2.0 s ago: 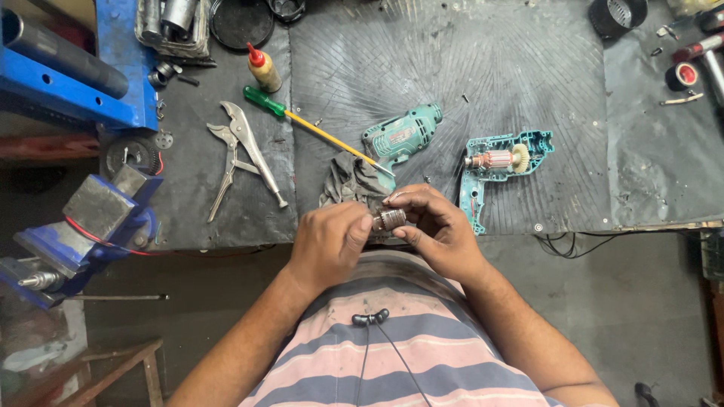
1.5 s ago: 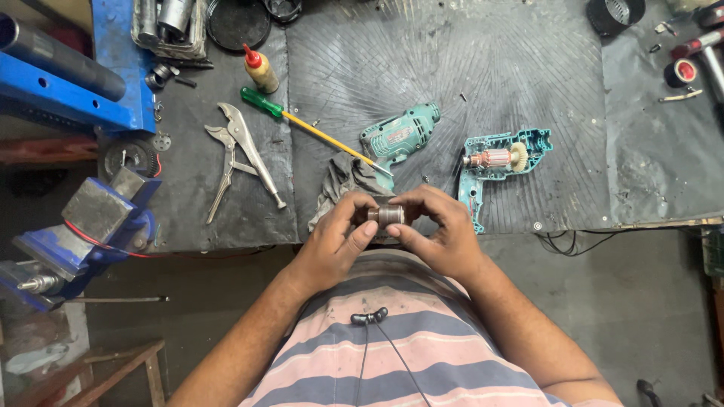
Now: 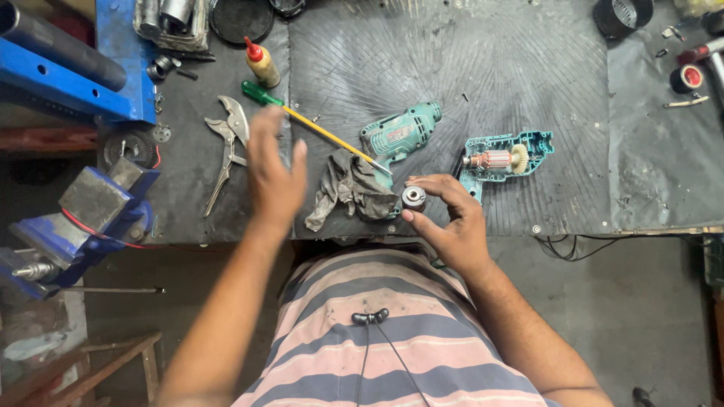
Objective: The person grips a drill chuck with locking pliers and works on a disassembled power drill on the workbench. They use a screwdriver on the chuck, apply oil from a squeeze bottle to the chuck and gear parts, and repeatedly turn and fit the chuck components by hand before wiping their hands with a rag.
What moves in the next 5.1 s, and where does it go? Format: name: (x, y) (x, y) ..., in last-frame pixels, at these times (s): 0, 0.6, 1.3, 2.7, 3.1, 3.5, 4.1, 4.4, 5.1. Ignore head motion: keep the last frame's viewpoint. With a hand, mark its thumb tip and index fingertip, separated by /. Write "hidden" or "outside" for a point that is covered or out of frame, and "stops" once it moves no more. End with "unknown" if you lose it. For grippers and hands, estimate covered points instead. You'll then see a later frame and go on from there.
metal drill chuck: (413, 198) (418, 205) (417, 196) (423, 211) (419, 221) (414, 222) (398, 197) (381, 191) (310, 209)
oil squeeze bottle with red nozzle: (262, 64) (334, 117) (363, 186) (359, 203) (355, 197) (350, 192) (243, 63) (247, 48) (250, 54)
left hand: (309, 139)/(282, 105) (340, 120)/(334, 93) (354, 199)/(373, 178) (347, 215)/(364, 195) (342, 204)/(362, 187) (339, 201)/(353, 181) (269, 67)/(238, 38) (271, 57)/(237, 12) (296, 201)/(326, 210)
right hand: (403, 216)/(410, 189) (408, 221)/(420, 196) (412, 206)/(423, 182) (416, 230)/(417, 198) (412, 241)/(411, 206) (406, 240)/(406, 205) (391, 216)/(395, 183) (370, 208)/(378, 177) (287, 224)/(298, 185)

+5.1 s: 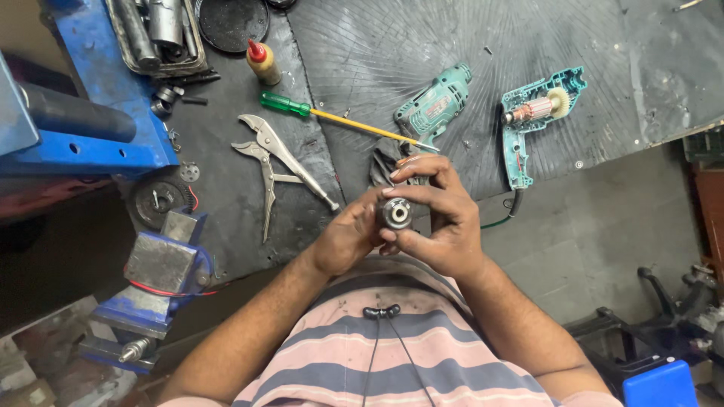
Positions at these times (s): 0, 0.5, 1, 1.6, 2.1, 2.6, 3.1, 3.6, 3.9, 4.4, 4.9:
metal drill chuck: (395, 213) (439, 192) (444, 181) (445, 162) (445, 179) (445, 161) (445, 170) (450, 159) (451, 159) (453, 158) (458, 159)
left hand: (372, 208)/(399, 207) (416, 190)/(437, 182) (411, 168)/(440, 171) (415, 173)/(431, 151) (427, 184)/(435, 151) (429, 178)/(425, 157) (413, 162)/(441, 160) (419, 166)/(430, 153) (419, 174)/(435, 156) (429, 177)/(436, 155) (430, 188)/(445, 150)
right hand: (387, 235)/(389, 195) (437, 216)/(434, 177) (455, 202)/(447, 162) (447, 181)/(444, 143) (451, 202)/(449, 156) (465, 176)/(459, 140) (462, 185)/(454, 139) (463, 175)/(451, 130) (459, 177)/(450, 126) (461, 172)/(458, 118) (466, 173)/(461, 121)

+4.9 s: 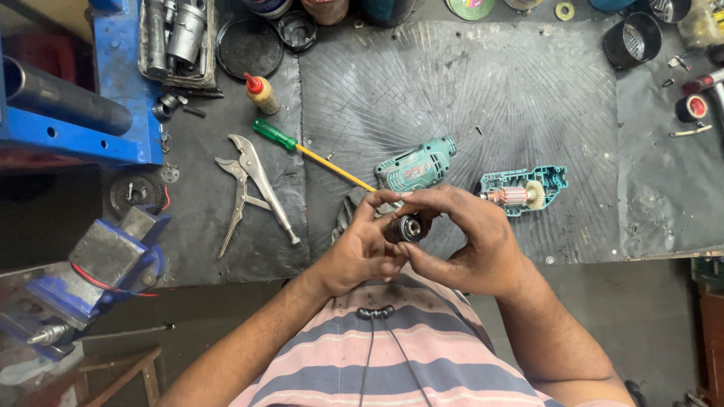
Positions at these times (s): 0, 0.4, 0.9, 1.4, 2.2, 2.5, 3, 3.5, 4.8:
left hand: (373, 249)/(404, 215) (370, 238)/(407, 224) (375, 227)/(423, 227) (389, 244)/(411, 220) (375, 238)/(410, 231) (392, 240)/(402, 230) (394, 251)/(392, 229) (391, 245)/(401, 222) (393, 247)/(389, 222)
right hand: (408, 244)/(407, 195) (414, 245)/(418, 196) (415, 247)/(419, 199) (416, 245)/(421, 200) (416, 244)/(420, 202) (418, 243)/(424, 198) (418, 251)/(426, 207) (411, 255)/(416, 207) (419, 240)/(415, 213)

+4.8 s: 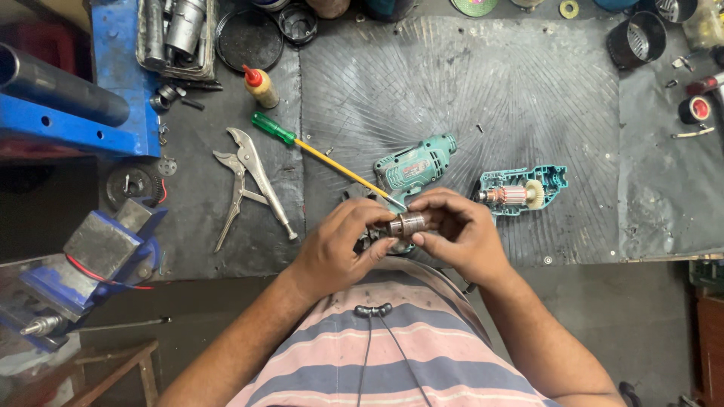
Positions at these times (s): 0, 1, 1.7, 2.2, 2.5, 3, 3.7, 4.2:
metal drill chuck: (405, 225) (399, 222) (399, 220) (399, 220) (398, 219) (401, 222) (384, 215) (388, 220)
left hand: (390, 244)/(386, 219) (389, 236)/(382, 208) (388, 238)/(382, 208) (386, 235)/(388, 213) (391, 234)/(385, 212) (393, 234)/(388, 217) (377, 207)/(368, 207) (375, 232)/(374, 210)
right hand: (417, 238)/(413, 210) (409, 228)/(402, 210) (410, 231)/(406, 207) (409, 233)/(407, 208) (407, 235)/(405, 209) (410, 235)/(408, 210) (393, 225)/(388, 207) (396, 232)/(394, 209)

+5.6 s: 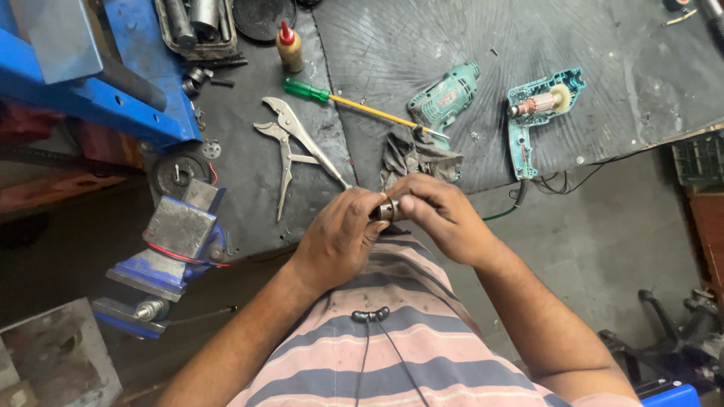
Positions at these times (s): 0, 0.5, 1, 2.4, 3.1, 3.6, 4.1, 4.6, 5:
metal drill chuck: (388, 211) (404, 203) (437, 171) (439, 143) (437, 149) (431, 146) (430, 149) (438, 157) (439, 152)
left hand: (385, 223)/(381, 197) (394, 217)/(389, 190) (431, 185)/(425, 160) (429, 163)/(428, 134) (428, 165)/(426, 138) (428, 158)/(423, 133) (415, 150)/(411, 148) (434, 170)/(428, 151) (427, 156)/(421, 148)
right hand: (401, 218)/(391, 194) (416, 229)/(413, 184) (448, 181)/(433, 154) (452, 166)/(436, 129) (457, 158)/(440, 133) (438, 159)/(423, 148) (439, 164)/(435, 132) (446, 170)/(434, 154) (446, 167)/(435, 149)

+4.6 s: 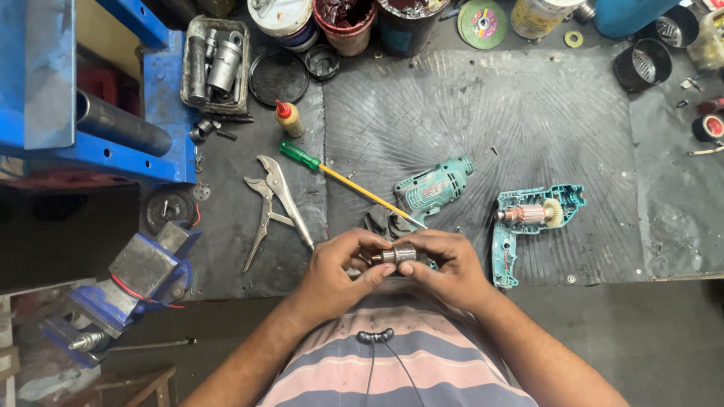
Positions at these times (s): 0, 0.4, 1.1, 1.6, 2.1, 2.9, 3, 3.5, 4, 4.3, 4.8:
left hand: (388, 269)/(385, 249) (385, 253)/(382, 242) (394, 269)/(388, 248) (378, 249)/(378, 240) (381, 258)/(374, 233) (380, 251)/(377, 233) (383, 249)/(382, 236) (387, 261)/(379, 229) (386, 255)/(379, 234) (384, 258)/(378, 235) (388, 254)/(378, 243)
right hand: (405, 269)/(399, 248) (405, 266)/(401, 244) (408, 267)/(405, 240) (406, 271)/(401, 246) (404, 264)/(400, 235) stops

